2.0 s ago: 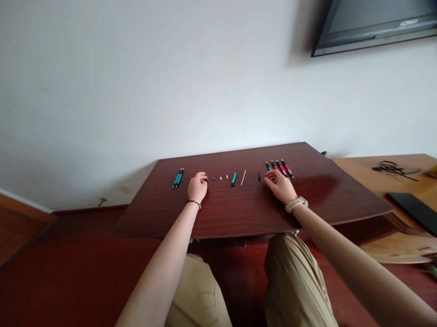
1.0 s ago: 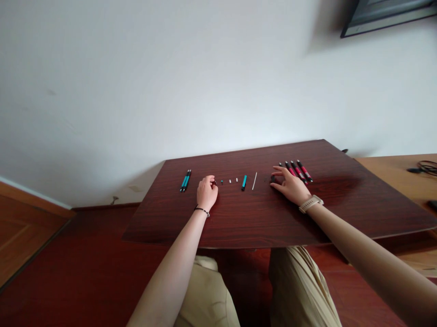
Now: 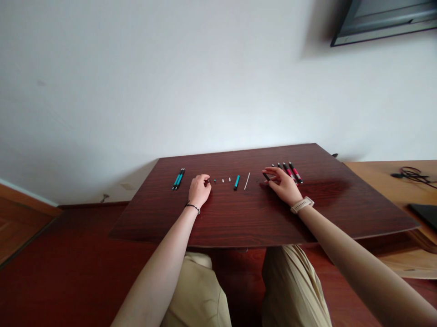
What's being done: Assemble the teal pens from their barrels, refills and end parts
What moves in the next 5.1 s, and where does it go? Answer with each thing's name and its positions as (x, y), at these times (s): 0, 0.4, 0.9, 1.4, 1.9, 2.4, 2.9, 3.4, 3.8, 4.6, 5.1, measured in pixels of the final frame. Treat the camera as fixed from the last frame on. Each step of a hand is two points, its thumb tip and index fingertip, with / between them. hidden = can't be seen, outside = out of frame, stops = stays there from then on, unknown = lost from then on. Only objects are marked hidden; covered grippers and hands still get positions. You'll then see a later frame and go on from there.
left hand: (207, 184)/(210, 179) (213, 183)/(216, 179) (215, 182)/(217, 180) (214, 182)/(217, 178) (209, 181)/(212, 181) (226, 177)/(226, 178) (252, 179)/(252, 179) (257, 177)/(255, 177) stops
right hand: (270, 182)/(266, 170) (268, 182)/(265, 170) (269, 182)/(264, 171) (270, 181)/(265, 170) (271, 180)/(266, 171) (267, 177)/(267, 171) (265, 178)/(267, 172) (267, 177)/(268, 170) (267, 175)/(267, 174) (265, 176)/(265, 185) (263, 179)/(261, 180)

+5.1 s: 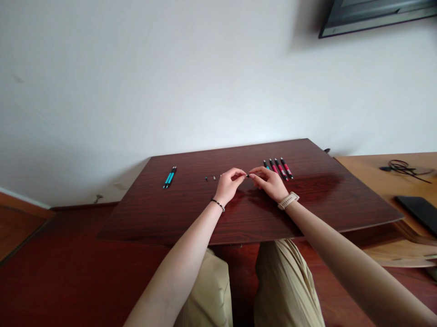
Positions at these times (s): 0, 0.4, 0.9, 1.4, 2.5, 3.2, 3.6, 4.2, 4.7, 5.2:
black pen mechanism part: (250, 175) (251, 176) (249, 176) (249, 177) hidden (259, 175) stops
left hand: (246, 176)/(245, 176) (245, 176)/(245, 177) (246, 177)/(245, 178) (244, 176)/(247, 174) (227, 175)/(232, 172) (201, 179)/(207, 173) (221, 181)/(218, 184) (233, 183)/(227, 185) (232, 184)/(227, 186) (235, 179)/(230, 185)

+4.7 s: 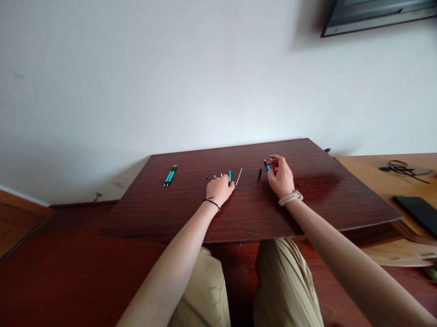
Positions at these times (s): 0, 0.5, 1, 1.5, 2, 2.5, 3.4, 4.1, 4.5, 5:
teal pen barrel with black grip: (230, 177) (234, 170) (245, 171) (247, 175) (246, 177) (246, 178) (232, 176) (233, 178) (221, 173) (245, 176)
left hand: (232, 182)/(227, 185) (236, 178)/(231, 184) (246, 182)/(240, 187) (248, 185)/(244, 191) (246, 183)/(245, 186) (245, 182)/(245, 188) (233, 180)/(231, 179) (237, 181)/(231, 181) (224, 175)/(221, 176) (247, 179)/(243, 177)
right hand: (271, 170)/(270, 158) (272, 169)/(272, 157) (249, 185)/(250, 163) (248, 188)/(247, 165) (248, 191)/(244, 171) (248, 191)/(244, 171) (262, 175)/(260, 157) (262, 175)/(259, 161) stops

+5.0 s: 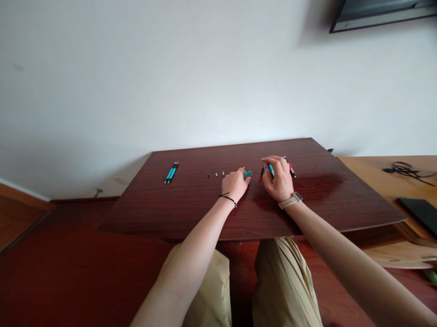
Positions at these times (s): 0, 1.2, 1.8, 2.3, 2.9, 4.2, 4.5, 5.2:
teal pen barrel with black grip: (247, 174) (242, 168) (237, 175) (240, 176) (231, 185) (242, 186) (243, 185) (238, 182)
thin white pen refill: (243, 172) (243, 172) (243, 172) (245, 171) (234, 180) (252, 178) (252, 179) (252, 174)
left hand: (249, 178)/(244, 175) (255, 168)/(245, 177) (241, 176)/(238, 178) (237, 179)/(234, 178) (226, 189)/(223, 188) (239, 189)/(239, 186) (240, 188)/(240, 186) (240, 184)/(239, 185)
right hand: (268, 173)/(263, 160) (255, 178)/(253, 168) (250, 182)/(247, 181) (252, 179)/(247, 178) (267, 166)/(263, 164) (258, 172)/(257, 170) (252, 179)/(252, 178) (261, 169)/(263, 171)

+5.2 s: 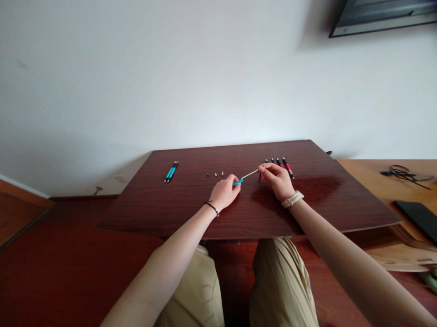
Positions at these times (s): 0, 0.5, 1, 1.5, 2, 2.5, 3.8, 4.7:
teal pen barrel with black grip: (238, 183) (208, 170) (202, 171) (205, 170) (214, 172) (218, 173) (211, 169) (211, 169)
thin white pen refill: (251, 174) (249, 177) (239, 170) hidden hidden hidden hidden hidden
left hand: (239, 184)/(238, 185) (211, 171)/(211, 172) (204, 172)/(204, 175) (207, 174)/(208, 173) (216, 176)/(215, 175) (219, 177)/(217, 179) (218, 170)/(216, 170) (218, 168)/(218, 169)
right hand: (260, 169)/(262, 172) (257, 173)/(257, 174) (241, 174)/(240, 176) (241, 173)/(242, 173) (223, 177)/(223, 168) (224, 171)/(223, 172) (221, 170)/(223, 168) (220, 172)/(220, 168)

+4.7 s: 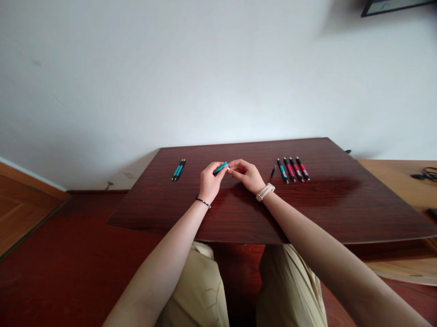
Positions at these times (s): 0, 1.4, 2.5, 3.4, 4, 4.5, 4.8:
teal pen barrel with black grip: (220, 168) (231, 168) (232, 165) (232, 166) (241, 170) stops
thin white pen refill: hidden hidden (248, 175) (245, 165) (253, 162) stops
left hand: (227, 168)/(227, 168) (232, 168)/(234, 173) (232, 165)/(237, 162) (233, 166)/(236, 163) (243, 173)/(245, 170) (244, 174)/(247, 172) (244, 174)/(248, 173)
right hand: (229, 172)/(229, 167) (235, 163)/(231, 161) (257, 177)/(254, 174) (246, 168)/(243, 167) (259, 162)/(255, 162) (246, 169)/(244, 171) (249, 166)/(245, 161)

